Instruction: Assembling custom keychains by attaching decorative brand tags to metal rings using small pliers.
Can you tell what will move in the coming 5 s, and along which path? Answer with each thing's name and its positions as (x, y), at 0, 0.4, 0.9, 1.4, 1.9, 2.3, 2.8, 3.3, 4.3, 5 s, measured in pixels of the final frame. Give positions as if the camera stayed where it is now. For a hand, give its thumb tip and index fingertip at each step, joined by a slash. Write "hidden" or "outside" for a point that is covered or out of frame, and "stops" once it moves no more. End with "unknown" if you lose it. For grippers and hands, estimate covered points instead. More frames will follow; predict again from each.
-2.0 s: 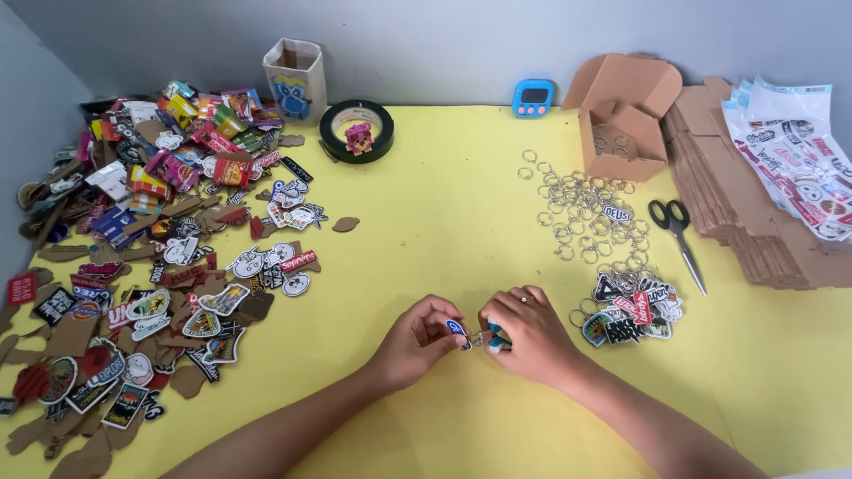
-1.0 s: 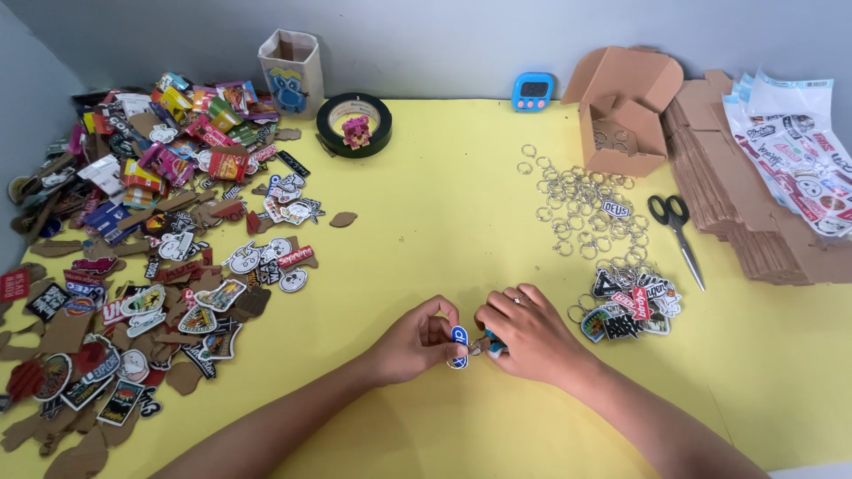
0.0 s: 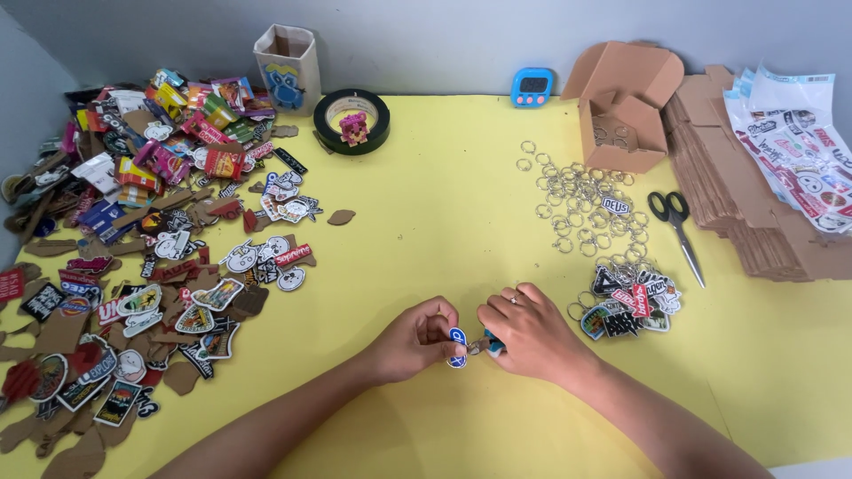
teal and grey pliers: (493, 343) (493, 345) (491, 347) (491, 345) (492, 346) (491, 348) (490, 349) (491, 348) (488, 326) (492, 326)
blue Durex keychain tag: (458, 347) (458, 349) (457, 351) (458, 350) (460, 345) (459, 347) (458, 348) (459, 348) (441, 310) (456, 324)
left hand: (463, 350)/(456, 329) (465, 353)/(456, 331) (463, 354)/(453, 335) (464, 351)/(453, 332) (462, 349)/(453, 339) (461, 349)/(452, 340) (462, 350)/(453, 342) (462, 351)/(454, 341) (446, 312)/(442, 292) (441, 313)/(462, 295)
right hand: (487, 331)/(493, 329) (485, 335)/(491, 331) (486, 334)/(490, 335) (487, 333)/(488, 331) (487, 340)/(490, 335) (483, 338)/(488, 337) (484, 338)/(487, 336) (485, 337)/(488, 337) (469, 350)/(473, 298) (472, 329)/(471, 324)

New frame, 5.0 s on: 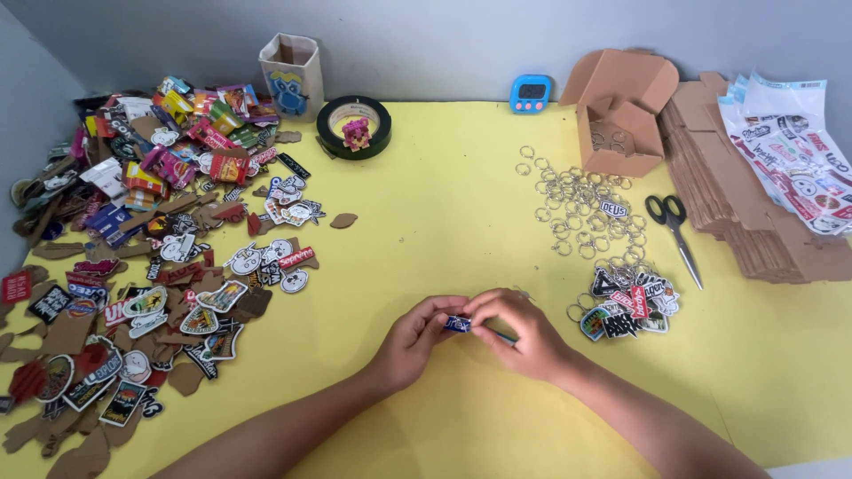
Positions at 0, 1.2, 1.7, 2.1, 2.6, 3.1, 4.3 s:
blue Durex keychain tag: (457, 323) (625, 305) (612, 306) stops
white-bordered picture tag: (224, 297) (224, 297) (224, 297) (224, 297) (219, 246) stops
left hand: (442, 314)/(462, 295) (462, 342)/(472, 304) (324, 241)/(330, 238) (211, 305)/(182, 283) (212, 295)/(200, 271) (183, 254)/(178, 254) (239, 201)/(268, 216)
right hand: (472, 328)/(471, 324) (614, 278)/(614, 277) (468, 414)/(466, 408) (455, 411)/(452, 412) (449, 407)/(447, 408) stops

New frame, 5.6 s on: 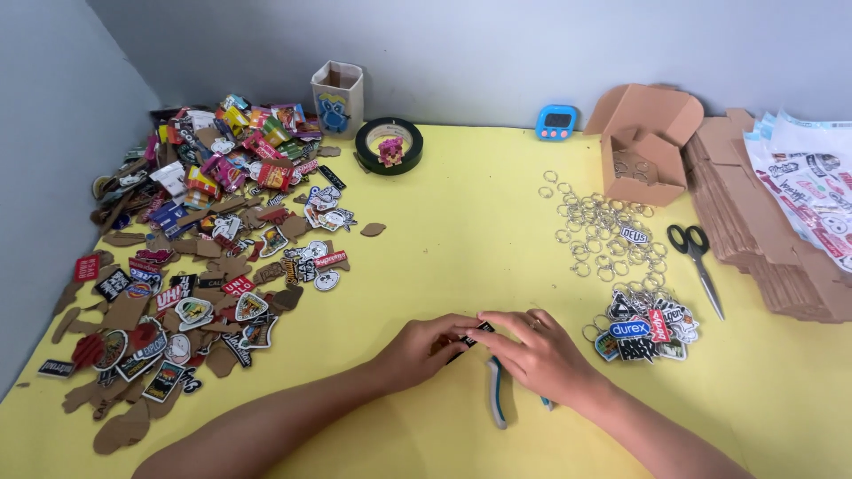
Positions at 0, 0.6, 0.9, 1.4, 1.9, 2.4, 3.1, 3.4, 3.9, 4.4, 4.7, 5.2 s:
black Converse tag: (473, 334) (463, 325) (459, 316) (469, 304) (493, 289) (487, 287) (494, 280) (494, 284) (495, 295) stops
thin metal pin: hidden hidden (537, 302) (523, 288) (516, 274) (508, 274) (499, 274) hidden hidden hidden hidden hidden
left hand: (463, 344)/(480, 324) (458, 333)/(468, 316) (455, 326)/(463, 310) (461, 306)/(463, 294) (489, 295)/(486, 287) (487, 289)/(483, 283) (483, 279)/(489, 271) (483, 286)/(479, 281) (488, 293)/(481, 293) stops
right hand: (495, 341)/(473, 331) (520, 312)/(523, 287) (544, 310)/(544, 294) (524, 292)/(516, 277) (524, 285)/(523, 285) (503, 290)/(507, 292) (510, 283)/(519, 286) (504, 287)/(513, 297) (500, 292)/(509, 297) (499, 295)/(507, 302) stops

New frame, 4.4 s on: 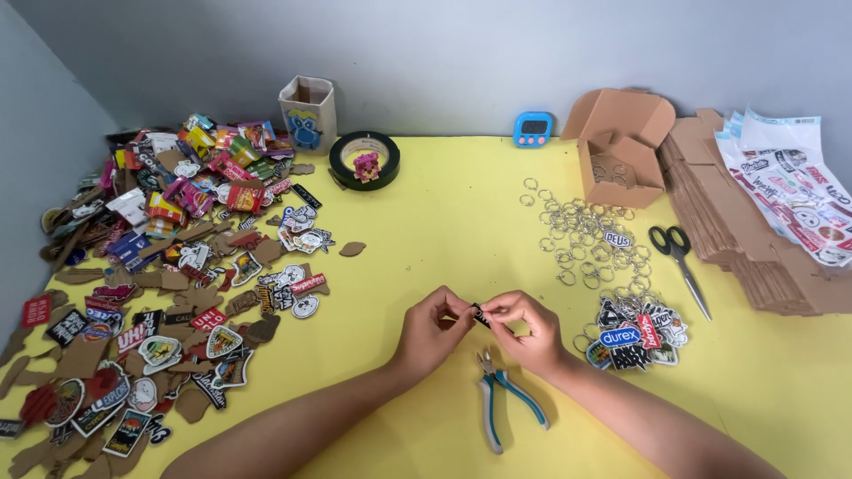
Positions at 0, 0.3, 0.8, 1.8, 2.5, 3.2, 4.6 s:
right hand: (486, 314)/(495, 320) (485, 314)/(495, 322) (486, 313)/(497, 323) (485, 315)/(496, 328) (487, 311)/(497, 323) (486, 312)/(496, 322) (479, 311)/(478, 299)

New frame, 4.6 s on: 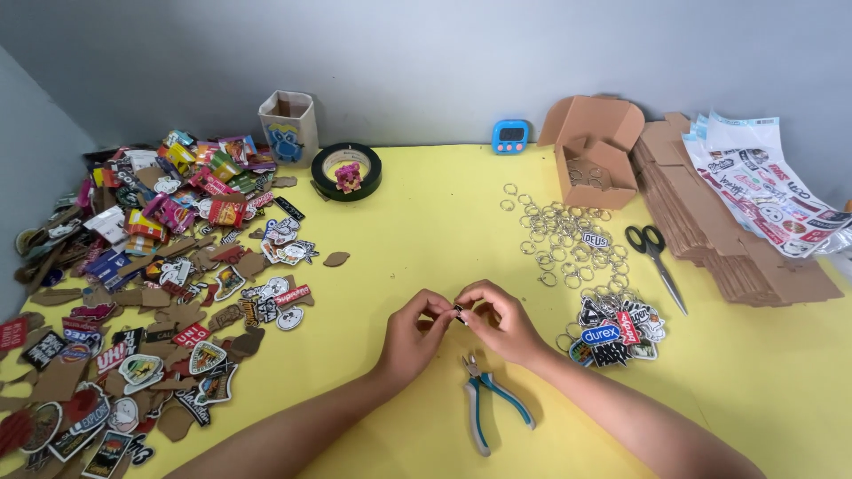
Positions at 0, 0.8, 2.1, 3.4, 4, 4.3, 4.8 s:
black Converse tag: (461, 317) (465, 322) (456, 312) (468, 336) (472, 337) (476, 342) (467, 333)

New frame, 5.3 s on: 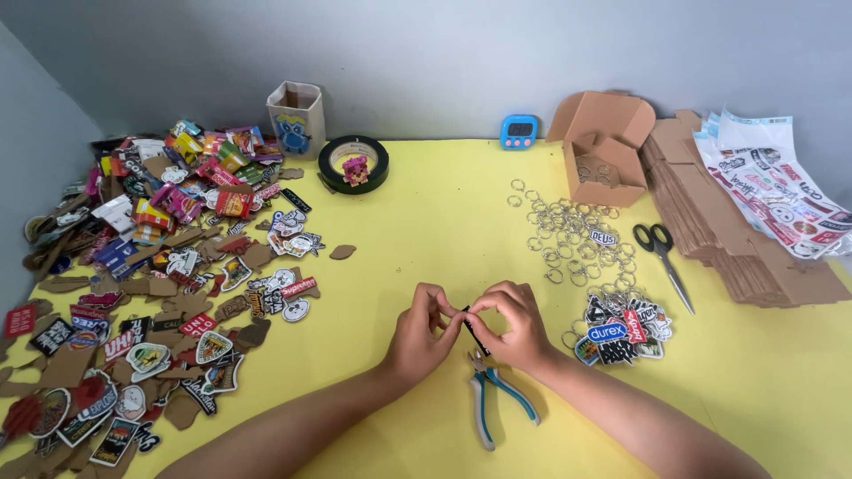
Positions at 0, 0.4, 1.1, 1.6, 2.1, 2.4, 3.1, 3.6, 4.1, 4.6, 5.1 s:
black Converse tag: (475, 333) (476, 330) (474, 324) (475, 325) (476, 332) (481, 338) (476, 333) (477, 331) (451, 302) stops
thin metal pin: hidden hidden hidden hidden hidden hidden hidden hidden hidden (471, 313) (486, 298)
left hand: (458, 319)/(442, 309) (458, 315)/(441, 308) (455, 312)/(439, 306) (457, 313)/(441, 308) (459, 317)/(445, 311) (463, 321)/(448, 315) (459, 317)/(444, 310) (458, 317)/(448, 306) (450, 299)/(443, 298) (461, 305)/(465, 292) (457, 306)/(461, 301)
right hand: (470, 313)/(472, 312) (484, 309)/(484, 310) (481, 314)/(481, 314) (480, 312)/(480, 312) (477, 305)/(477, 306) (475, 310)/(476, 311) (473, 308)/(477, 311) (477, 309)/(474, 308) (475, 323)/(472, 323) (479, 311)/(478, 312) (494, 300)/(492, 303)

